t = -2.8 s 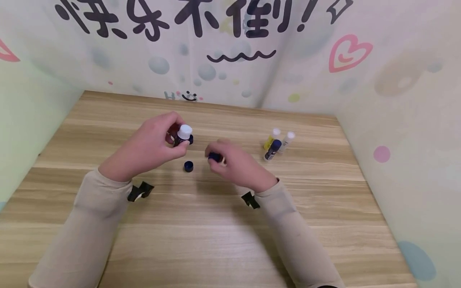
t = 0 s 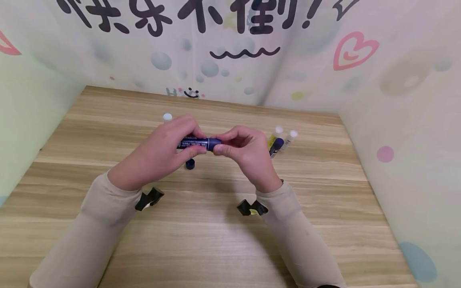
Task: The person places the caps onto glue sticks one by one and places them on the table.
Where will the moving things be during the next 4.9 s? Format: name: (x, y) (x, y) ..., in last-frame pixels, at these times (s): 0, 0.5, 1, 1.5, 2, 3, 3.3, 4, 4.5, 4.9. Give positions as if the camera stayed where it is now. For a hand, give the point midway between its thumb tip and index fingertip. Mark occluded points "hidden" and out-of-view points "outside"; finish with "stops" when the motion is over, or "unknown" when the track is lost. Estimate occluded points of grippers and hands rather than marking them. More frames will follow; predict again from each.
navy glue stick: (194, 143) (197, 141) (215, 136) (304, 123) (296, 148) (291, 157) stops
navy glue stick cap: (215, 144) (217, 139) (236, 128) (318, 112) (306, 137) (299, 145) stops
navy glue stick: (168, 118) (168, 118) (168, 118) (168, 118) (168, 118) (168, 118) (168, 118) (170, 126) (156, 116) (150, 110)
navy glue stick cap: (190, 164) (190, 164) (190, 164) (190, 164) (190, 164) (190, 164) (190, 164) (190, 164) (194, 168) (203, 182)
left hand: (203, 147) (206, 144) (201, 126) (157, 103) (158, 114) (160, 116) (164, 117) (168, 119) (155, 106) (151, 100)
right hand: (215, 144) (214, 138) (230, 123) (306, 107) (298, 137) (275, 130) (204, 163) (185, 182) (187, 183) (200, 184)

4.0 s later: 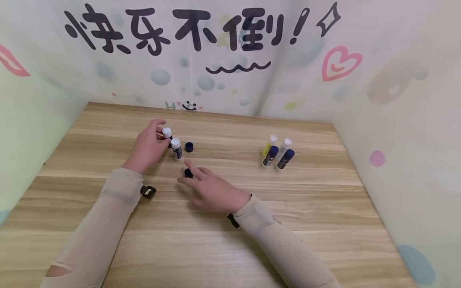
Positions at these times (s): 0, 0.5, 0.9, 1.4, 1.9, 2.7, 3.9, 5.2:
navy glue stick: (168, 137) (156, 129) (152, 125) (171, 126) (192, 144) (191, 147) (194, 154) (266, 166)
navy glue stick cap: (188, 173) (192, 175) (201, 189) (215, 153) (220, 139) (214, 144) (213, 153) (270, 155)
left hand: (168, 130) (155, 118) (152, 113) (176, 117) (199, 137) (202, 141) (205, 150) (192, 132)
right hand: (184, 189) (186, 191) (199, 191) (209, 154) (219, 138) (213, 144) (212, 152) (266, 161)

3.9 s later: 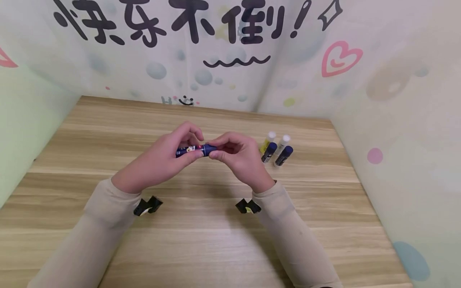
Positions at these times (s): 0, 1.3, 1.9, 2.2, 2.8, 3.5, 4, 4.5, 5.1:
navy glue stick: (191, 151) (265, 163) (268, 168) stops
navy glue stick cap: (210, 150) (269, 152) (271, 157) (272, 158) stops
navy glue stick: (175, 149) (175, 149) (175, 149) (175, 149) (175, 149) (175, 149) (171, 145) (169, 146) (163, 144)
left hand: (202, 146) (189, 128) (189, 128) (188, 127) (170, 119) (178, 132) (174, 134) (173, 135) (170, 129)
right hand: (209, 149) (265, 158) (266, 156) (267, 155) (258, 150) (214, 163) (204, 165) (188, 155) (184, 150)

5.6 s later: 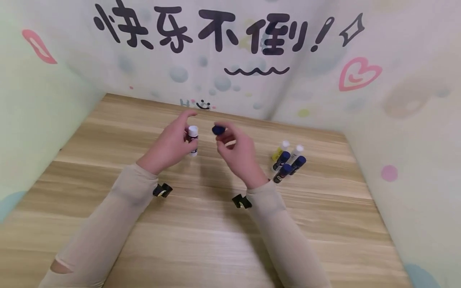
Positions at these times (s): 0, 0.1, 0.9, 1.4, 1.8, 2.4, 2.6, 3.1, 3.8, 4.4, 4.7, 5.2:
navy glue stick: (193, 140) (199, 140) (210, 139) (208, 138) (204, 143) (206, 147) (207, 148) (210, 149) (222, 161) (306, 187) (300, 184) (298, 186)
navy glue stick cap: (218, 130) (227, 124) (227, 128) (226, 129) (219, 142) (220, 146) (221, 146) (222, 148) (239, 159) (316, 180) (306, 176) (305, 177)
left hand: (197, 127) (202, 128) (215, 132) (213, 133) (203, 127) (206, 128) (207, 129) (207, 132) (221, 141) (228, 188) (208, 191) (193, 202)
right hand: (215, 134) (221, 129) (227, 124) (225, 129) (215, 143) (213, 149) (215, 151) (219, 152) (220, 156) (305, 183) (300, 178) (315, 191)

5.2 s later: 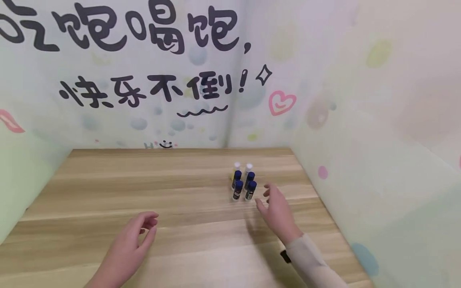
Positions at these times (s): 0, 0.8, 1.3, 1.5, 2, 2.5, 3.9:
left hand: (156, 222) (155, 184) (165, 183) (167, 183) (175, 186) (165, 198) unknown
right hand: (258, 195) (244, 193) (231, 196) (240, 193) (253, 183) (250, 185) unknown

